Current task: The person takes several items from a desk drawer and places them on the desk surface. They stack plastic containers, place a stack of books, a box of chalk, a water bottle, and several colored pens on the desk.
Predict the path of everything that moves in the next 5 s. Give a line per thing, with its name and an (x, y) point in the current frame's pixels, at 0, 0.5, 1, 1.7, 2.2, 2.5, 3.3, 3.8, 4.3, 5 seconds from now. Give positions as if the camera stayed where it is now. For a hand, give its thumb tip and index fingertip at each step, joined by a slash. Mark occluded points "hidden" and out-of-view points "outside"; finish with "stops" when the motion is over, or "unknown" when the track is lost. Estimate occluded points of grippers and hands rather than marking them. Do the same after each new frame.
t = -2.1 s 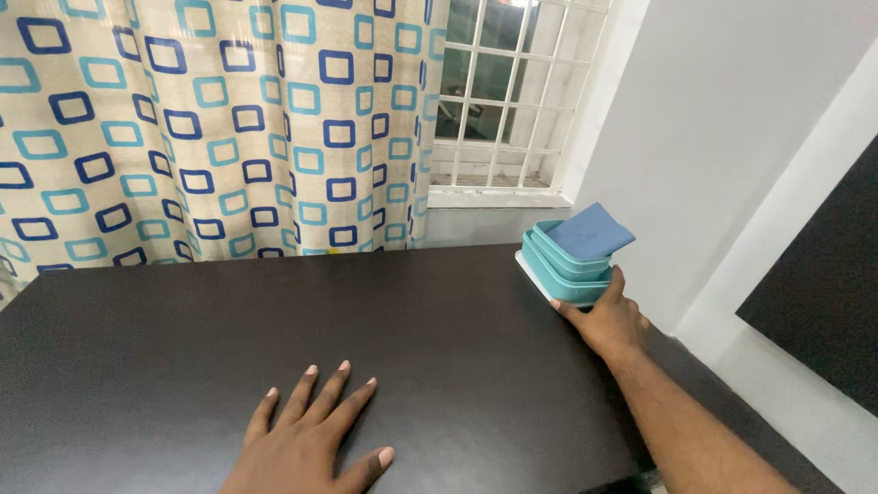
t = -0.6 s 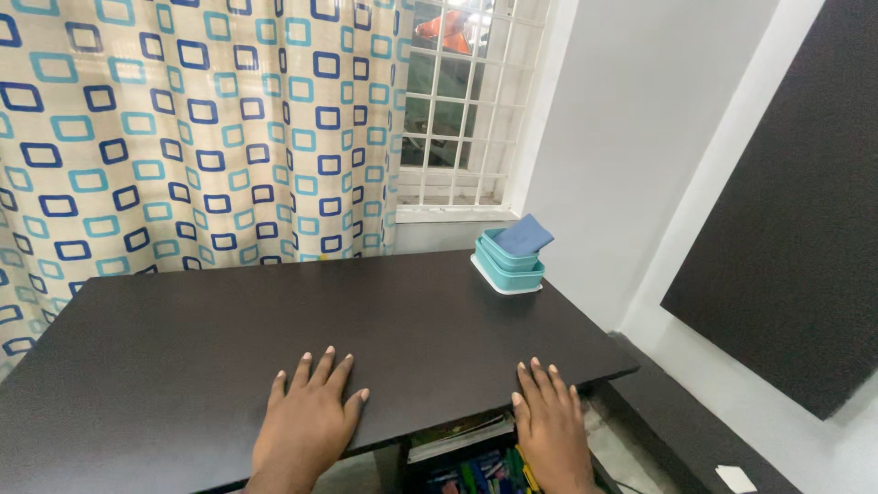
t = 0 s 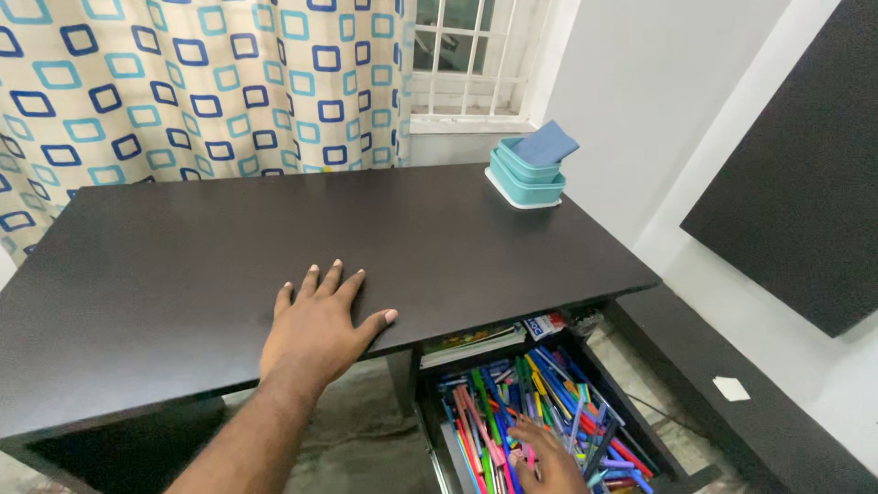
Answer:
stack of books with green cover: (472, 344) (472, 344) (472, 344) (472, 344) (472, 344) (472, 344) hidden hidden (492, 343) (595, 379)
right hand: (515, 456)/(512, 428) outside/(481, 479) (481, 418)/(478, 394) (500, 355)/(480, 357) (503, 348)/(481, 351) (492, 342)/(474, 338) (477, 312)/(459, 313) (443, 347)/(444, 320) (484, 343)/(479, 331) (640, 405)/(638, 387)

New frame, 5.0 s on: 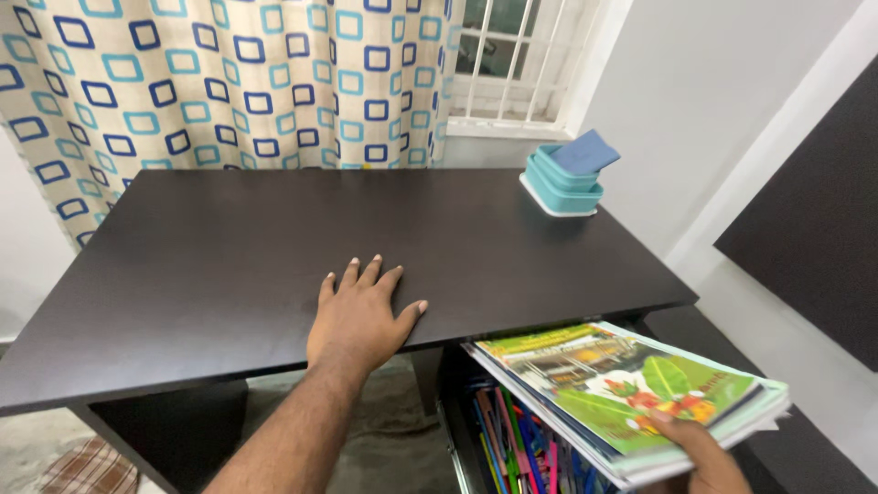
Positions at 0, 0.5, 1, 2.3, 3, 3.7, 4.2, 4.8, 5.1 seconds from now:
stack of books with green cover: (624, 394) (637, 358) (493, 287) (409, 293) (332, 263) (216, 234) (181, 227) stops
left hand: (421, 306)/(395, 266) (416, 310)/(391, 274) (385, 291)/(368, 260) (380, 301)/(369, 271) (287, 334)/(277, 271) (165, 300)/(120, 258) (123, 294)/(85, 263) (105, 290)/(79, 262) (111, 287)/(83, 258)
right hand: (669, 424)/(666, 405) (782, 376)/(763, 347) (537, 330)/(523, 321) (459, 366)/(492, 291) (392, 330)/(422, 277) (278, 298)/(308, 252) (249, 284)/(279, 242) (243, 284)/(272, 243) (242, 284)/(272, 242)

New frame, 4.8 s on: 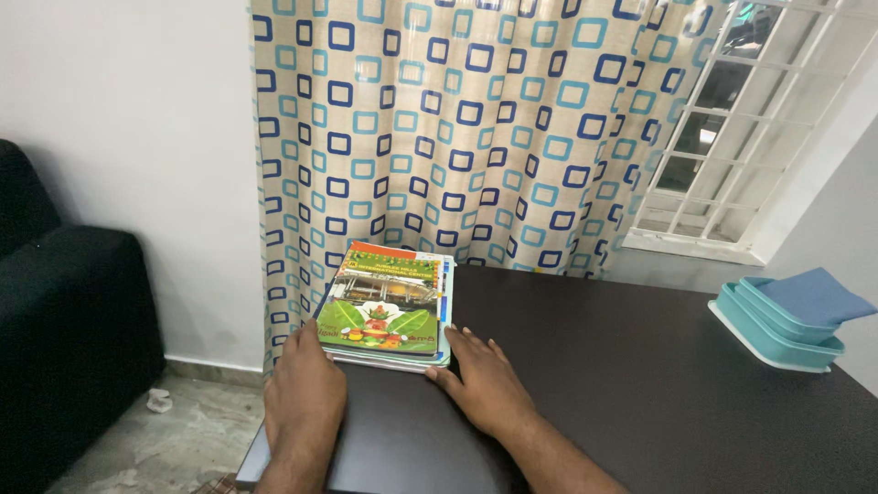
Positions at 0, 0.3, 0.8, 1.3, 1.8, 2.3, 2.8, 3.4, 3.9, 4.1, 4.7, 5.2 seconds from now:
left hand: (321, 354)/(306, 323) (325, 352)/(308, 321) (350, 330)/(300, 299) (458, 426)/(461, 386) (560, 434)/(549, 384) (569, 436)/(548, 384) stops
right hand: (428, 369)/(451, 329) (427, 369)/(452, 328) (436, 384)/(469, 337) (563, 432)/(576, 391) outside/(652, 475) outside outside outside outside outside outside outside

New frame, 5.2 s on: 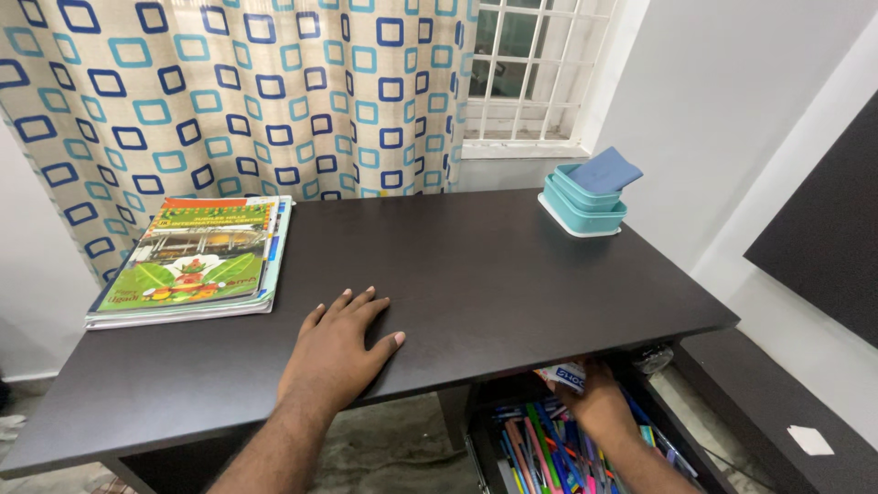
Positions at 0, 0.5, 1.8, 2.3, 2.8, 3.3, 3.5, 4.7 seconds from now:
pair of colorful pencil boxes: (562, 376) (557, 383) (446, 333) (410, 303) (411, 312) (413, 312) stops
left hand: (399, 338)/(383, 300) (397, 338)/(381, 302) (360, 303)/(368, 290) (339, 299)/(336, 303) (331, 289)/(328, 291) (336, 302)/(333, 285) (336, 300)/(335, 286) (343, 291)/(339, 294)
right hand: (554, 385)/(580, 357) (555, 397)/(575, 380) (493, 373)/(514, 347) (459, 335)/(473, 301) (458, 334)/(473, 308) stops

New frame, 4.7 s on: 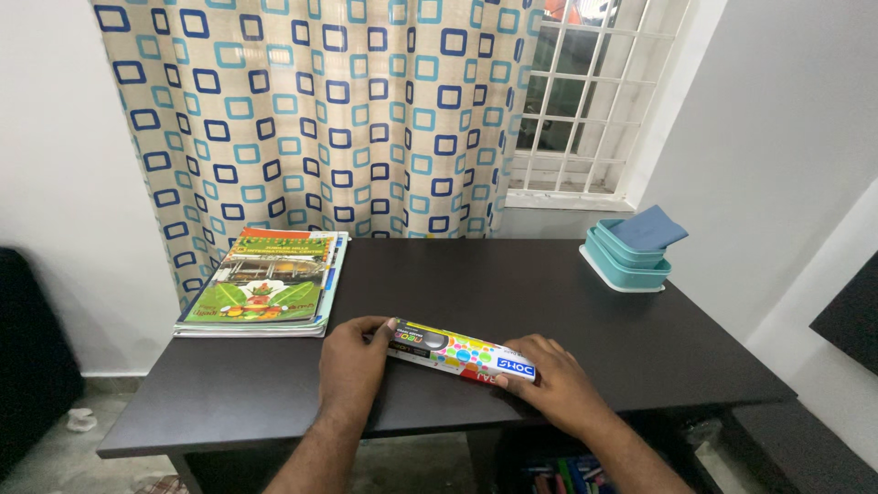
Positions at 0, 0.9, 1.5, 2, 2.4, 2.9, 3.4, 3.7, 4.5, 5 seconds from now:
pair of colorful pencil boxes: (461, 354) (464, 351) (466, 342) (438, 359) (430, 359) (407, 333) (371, 308) stops
left hand: (392, 321)/(387, 323) (390, 330)/(380, 326) (421, 345)/(389, 307) (424, 341)/(400, 314) (419, 353)/(409, 332) (320, 349)/(317, 300) (329, 345)/(313, 299) (341, 360)/(337, 314) (358, 362)/(367, 316) (358, 358)/(361, 317)
right hand: (495, 378)/(509, 350) (503, 380)/(509, 343) (502, 391)/(511, 346) (454, 442)/(453, 354) (459, 445)/(445, 358) (413, 405)/(420, 333) (370, 368)/(383, 313) (371, 375)/(383, 309) (374, 358)/(380, 314) (377, 359)/(381, 315)

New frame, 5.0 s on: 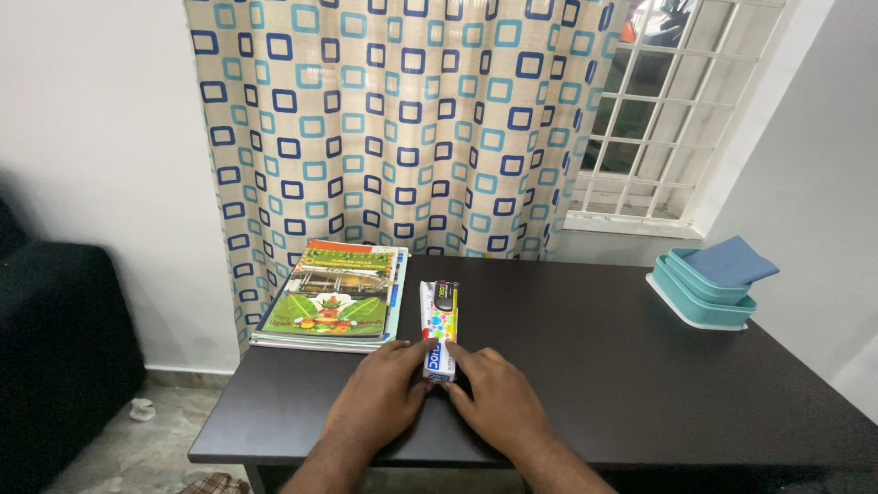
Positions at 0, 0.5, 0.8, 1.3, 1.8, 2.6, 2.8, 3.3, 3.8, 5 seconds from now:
pair of colorful pencil boxes: (439, 329) (433, 329) (432, 329) (430, 327) (428, 321) (412, 294) (412, 294) (422, 289) (439, 275) (352, 301)
left hand: (427, 383)/(431, 341) (425, 384)/(430, 343) (425, 388)/(427, 341) (432, 384)/(423, 340) (428, 382)/(413, 323) (407, 363)/(382, 322) (406, 361)/(382, 317) (402, 359)/(379, 320) (404, 357)/(374, 310) (388, 335)/(349, 311)
right hand: (445, 386)/(449, 340) (436, 389)/(442, 343) (439, 388)/(444, 345) (440, 384)/(445, 343) (435, 376)/(443, 332) (413, 340)/(423, 297) (408, 348)/(413, 291) (417, 335)/(420, 306) (453, 312)/(460, 282) (390, 367)/(390, 328)

